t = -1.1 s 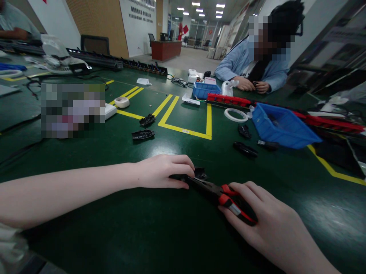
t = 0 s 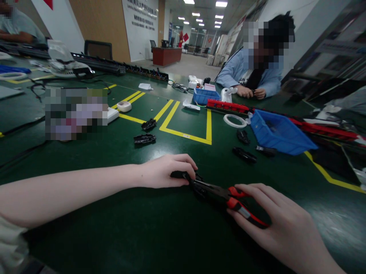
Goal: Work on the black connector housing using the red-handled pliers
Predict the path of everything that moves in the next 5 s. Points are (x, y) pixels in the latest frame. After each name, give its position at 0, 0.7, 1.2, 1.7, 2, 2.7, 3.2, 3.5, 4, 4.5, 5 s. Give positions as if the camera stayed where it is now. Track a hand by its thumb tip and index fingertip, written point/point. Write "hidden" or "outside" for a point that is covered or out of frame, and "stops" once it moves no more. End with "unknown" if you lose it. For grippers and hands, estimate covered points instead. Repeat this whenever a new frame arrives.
red-handled needle-nose pliers: (231, 199) (231, 201) (228, 203) (230, 205) (231, 203) (232, 203) (233, 210) (243, 227) (238, 202) (230, 201) (230, 201)
black connector housing: (196, 185) (196, 190) (196, 191) (197, 191) (197, 191) (196, 191) (196, 191) (197, 192) (198, 193) (197, 192) (195, 189)
left hand: (187, 182)/(193, 181) (189, 196)/(192, 187) (189, 199)/(192, 191) (188, 200)/(192, 191) (188, 199)/(192, 191) (188, 198)/(193, 190) (188, 209)/(203, 182) (216, 255)/(240, 217) (190, 199)/(202, 167) (186, 195)/(194, 182) (187, 194)/(194, 180)
right hand: (237, 207)/(235, 188) (234, 210)/(231, 191) (232, 211)/(229, 193) (235, 211)/(231, 194) (236, 210)/(232, 192) (239, 209)/(235, 187) (240, 212)/(237, 190) (246, 226)/(247, 199) (243, 208)/(243, 184) (236, 207)/(235, 185) (236, 206)/(233, 186)

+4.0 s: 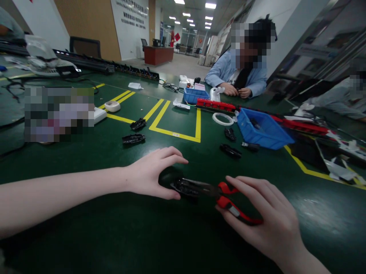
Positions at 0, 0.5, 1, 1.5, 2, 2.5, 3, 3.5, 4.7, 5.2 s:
red-handled needle-nose pliers: (221, 194) (215, 194) (215, 194) (213, 195) (213, 194) (215, 193) stops
black connector housing: (185, 188) (185, 187) (183, 185) (183, 185) (183, 185) (185, 188) (184, 183) (185, 180) stops
left hand: (178, 194)/(189, 163) (175, 191)/(182, 178) (175, 190)/(182, 176) (175, 190)/(182, 176) (175, 190)/(185, 175) (174, 185)/(183, 181) (175, 184)/(182, 181) (174, 186)/(180, 180) (176, 186)/(186, 180) (177, 187)/(183, 181)
right hand: (226, 199)/(225, 177) (221, 199)/(219, 178) (220, 199)/(217, 180) (220, 201)/(217, 183) (218, 200)/(215, 184) (219, 199)/(216, 183) (218, 197)/(216, 181) (219, 199)/(216, 182) stops

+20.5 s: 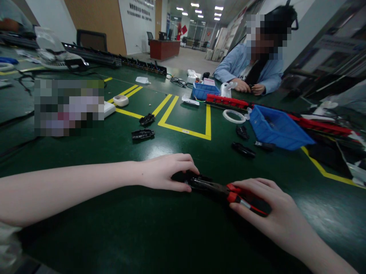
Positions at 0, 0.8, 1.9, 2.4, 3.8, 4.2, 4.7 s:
red-handled needle-nose pliers: (231, 193) (231, 194) (231, 193) (230, 193) (228, 191) (230, 181) (231, 182)
left hand: (189, 190)/(199, 177) (189, 190)/(199, 177) (188, 185)/(200, 178) (191, 188)/(199, 181) (193, 181)/(191, 182) (193, 182)/(191, 184) (191, 199)/(193, 187)
right hand: (232, 201)/(230, 187) (232, 202)/(229, 189) (231, 199)/(228, 188) (231, 199)/(228, 189) (229, 199)/(227, 181) (230, 189)/(230, 172) (234, 193)/(231, 173)

